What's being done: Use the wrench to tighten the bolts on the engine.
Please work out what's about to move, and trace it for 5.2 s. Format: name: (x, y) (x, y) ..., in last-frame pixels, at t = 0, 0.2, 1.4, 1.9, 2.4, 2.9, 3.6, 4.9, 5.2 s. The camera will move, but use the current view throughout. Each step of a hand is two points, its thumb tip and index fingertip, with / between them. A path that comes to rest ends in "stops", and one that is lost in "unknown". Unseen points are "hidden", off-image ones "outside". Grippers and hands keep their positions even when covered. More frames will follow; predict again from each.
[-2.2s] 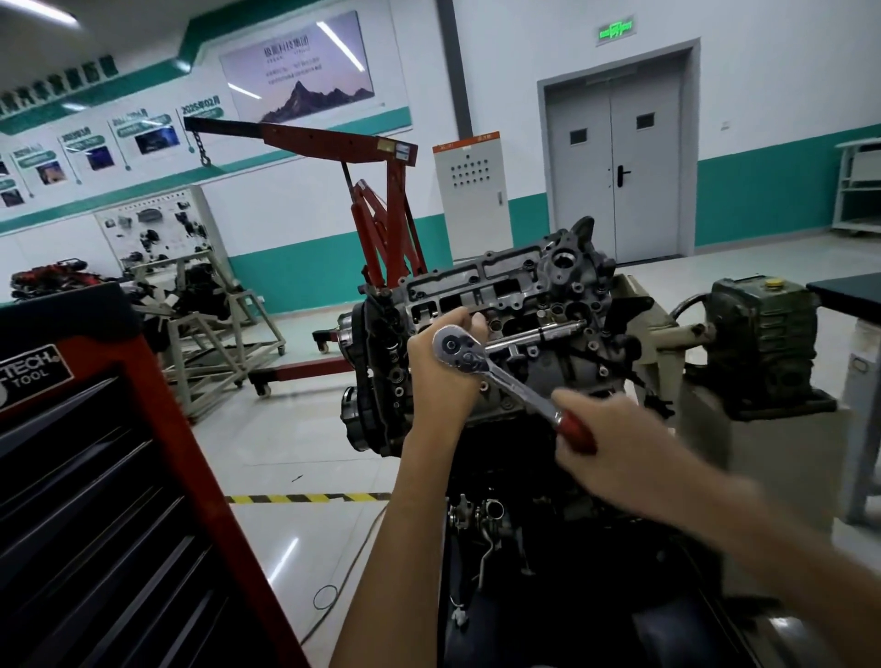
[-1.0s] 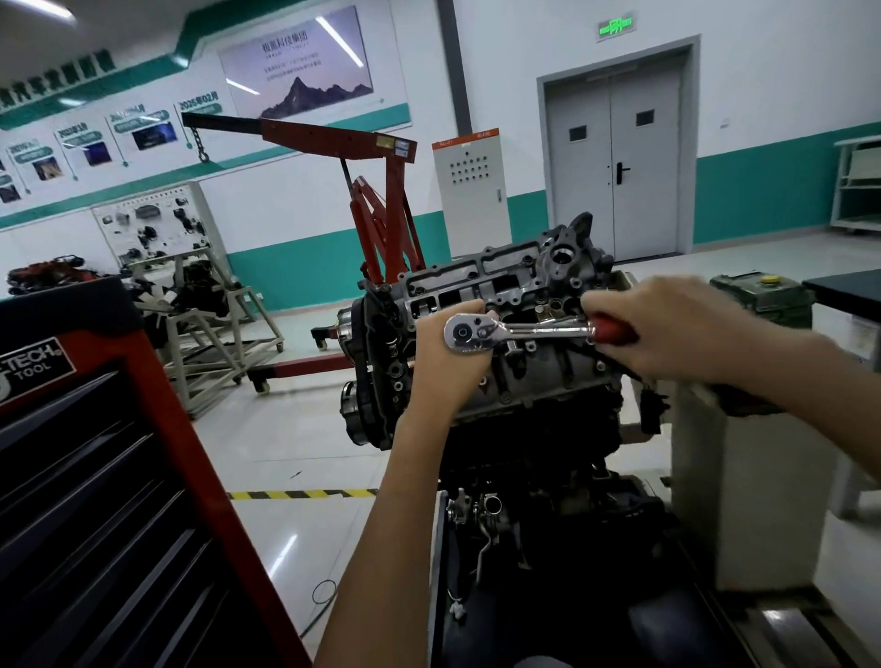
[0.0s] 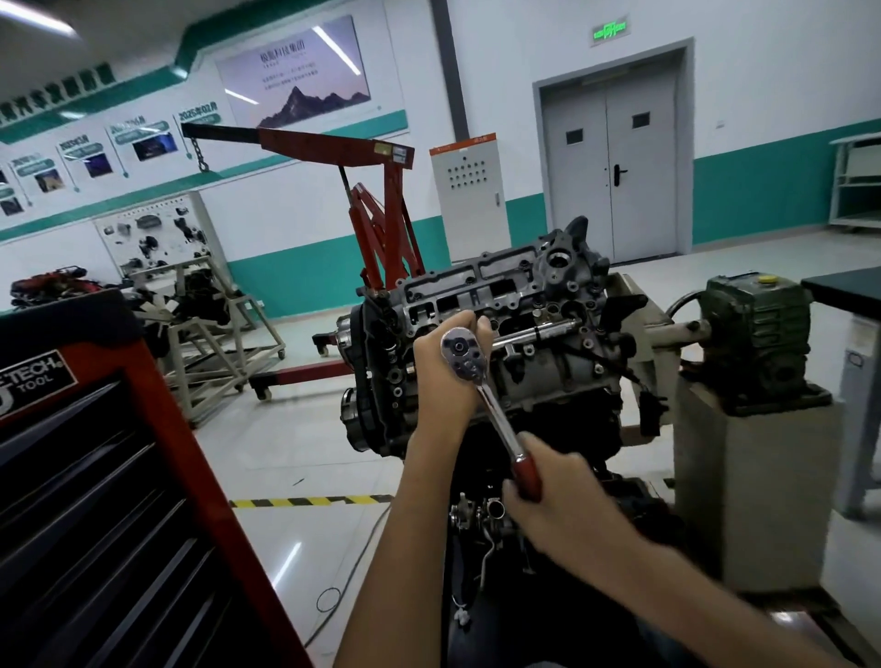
red-handled ratchet wrench: (502, 424) (499, 423) (502, 421) (551, 321) (497, 414) (475, 433) (486, 420) (531, 369) (489, 427)
left hand: (485, 317)/(475, 355) (474, 323)/(459, 363) (476, 318)/(464, 355) (484, 323)/(472, 356) (472, 319)/(458, 352) (472, 317)/(454, 355) (474, 319)/(457, 358) (472, 321)/(460, 355) (484, 319)/(472, 357)
right hand: (500, 483)/(516, 474) (507, 480)/(512, 462) (512, 471)/(526, 467) (587, 320)/(581, 305) (513, 477)/(519, 467) (470, 490)/(482, 492) (491, 476)/(505, 477) (561, 387)/(570, 377) (487, 489)/(502, 493)

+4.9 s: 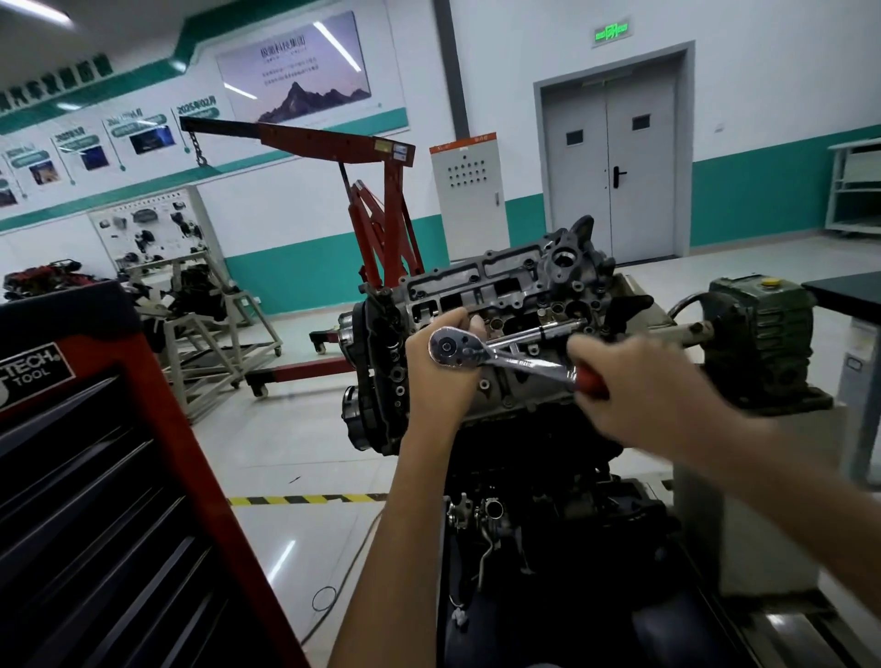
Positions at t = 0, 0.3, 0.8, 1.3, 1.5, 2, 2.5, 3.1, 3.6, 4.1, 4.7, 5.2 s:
red-handled ratchet wrench: (540, 368) (497, 426) (517, 405) (565, 328) (538, 387) (560, 331) (514, 418) (503, 424) (532, 389) (547, 335) (528, 384) (497, 429)
left hand: (480, 318)/(468, 353) (492, 316)/(480, 355) (472, 323)/(457, 358) (503, 325)/(481, 352) (482, 319)/(470, 356) (495, 324)/(480, 353) (492, 320)/(482, 358) (490, 319)/(497, 332) (480, 316)/(466, 357) (483, 315)/(470, 347) (477, 318)/(465, 353) (498, 315)/(490, 351)
right hand: (570, 386)/(580, 376) (495, 488)/(510, 493) (534, 442)/(542, 434) (601, 328)/(591, 320) (563, 419)/(571, 415) (601, 341)/(596, 339) (523, 471)/(535, 469) (489, 488)/(504, 488) (561, 418)/(568, 407) (589, 342)/(591, 338) (560, 429)/(555, 424) (484, 497)/(498, 495)

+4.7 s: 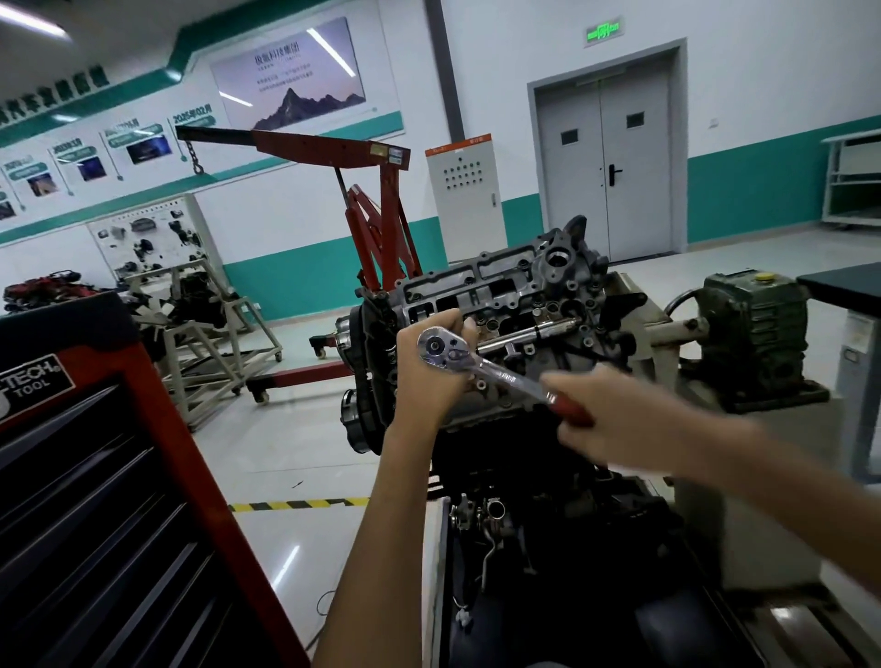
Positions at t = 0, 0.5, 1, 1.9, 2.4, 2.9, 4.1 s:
red-handled ratchet wrench: (522, 384) (493, 429) (522, 385) (471, 433) (530, 360) (540, 345) (473, 428)
left hand: (470, 320)/(459, 355) (491, 317)/(484, 353) (469, 318)/(461, 350) (475, 315)/(465, 356) (471, 315)/(462, 352) (481, 320)/(467, 349) (475, 315)/(470, 346)
right hand: (555, 428)/(549, 423) (481, 496)/(494, 495) (555, 412)/(554, 401) (458, 505)/(468, 496) (573, 378)/(566, 360) (587, 365)/(574, 363) (466, 502)/(478, 496)

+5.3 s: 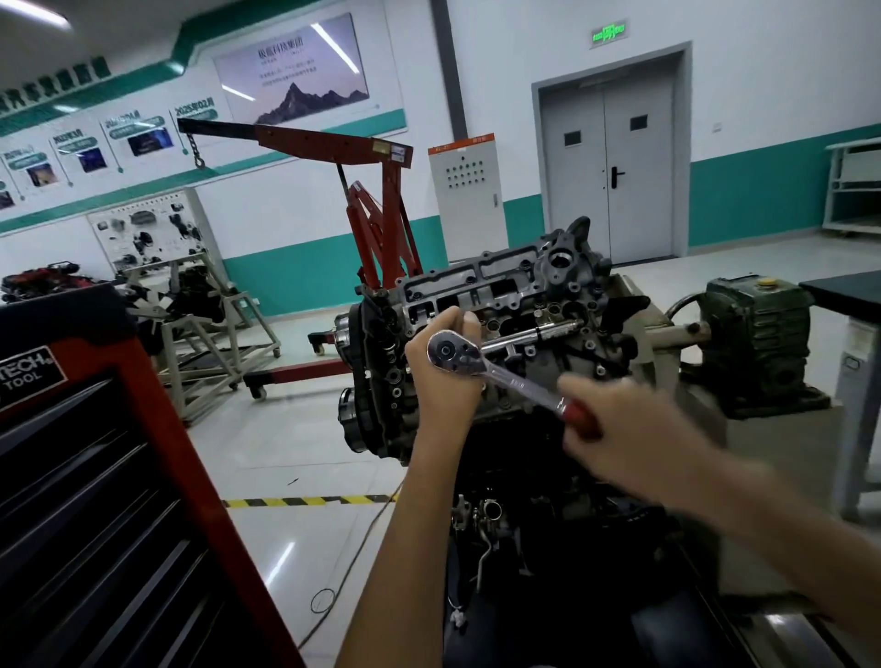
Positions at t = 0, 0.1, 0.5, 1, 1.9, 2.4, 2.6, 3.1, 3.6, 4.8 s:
red-handled ratchet wrench: (531, 391) (497, 425) (555, 336) (512, 408) (556, 332) (505, 418) (549, 329) (496, 426) (494, 425) (528, 347)
left hand: (476, 313)/(466, 348) (481, 309)/(473, 345) (487, 321)/(468, 354) (480, 318)/(468, 350) (495, 330)/(479, 348) (485, 324)/(468, 354) (483, 332)/(466, 353) (485, 321)/(465, 351) (479, 313)/(472, 344) (469, 323)/(463, 352)
right hand: (564, 429)/(570, 425) (494, 501)/(514, 496) (602, 351)/(597, 336) (523, 471)/(542, 467) (595, 344)/(592, 325) (515, 487)/(536, 481) (584, 347)/(587, 330) (499, 495)/(520, 487) (491, 484)/(511, 482) (560, 352)/(563, 338)

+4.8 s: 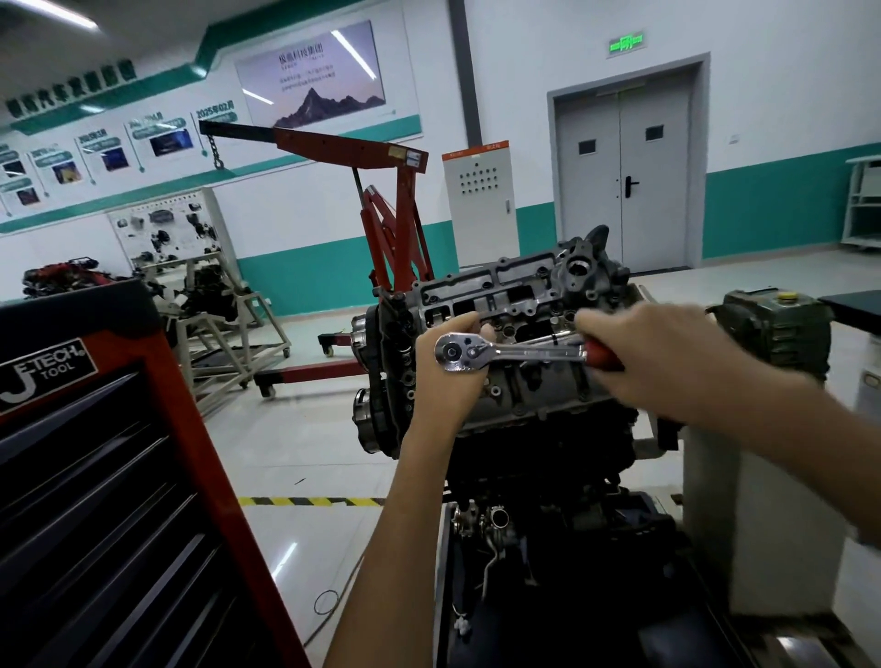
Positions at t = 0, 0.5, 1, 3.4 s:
red-handled ratchet wrench: (548, 353) (550, 360) (498, 436) hidden
right hand: (580, 359)/(584, 345) (588, 383)/(590, 373) (495, 494)/(494, 485) unknown

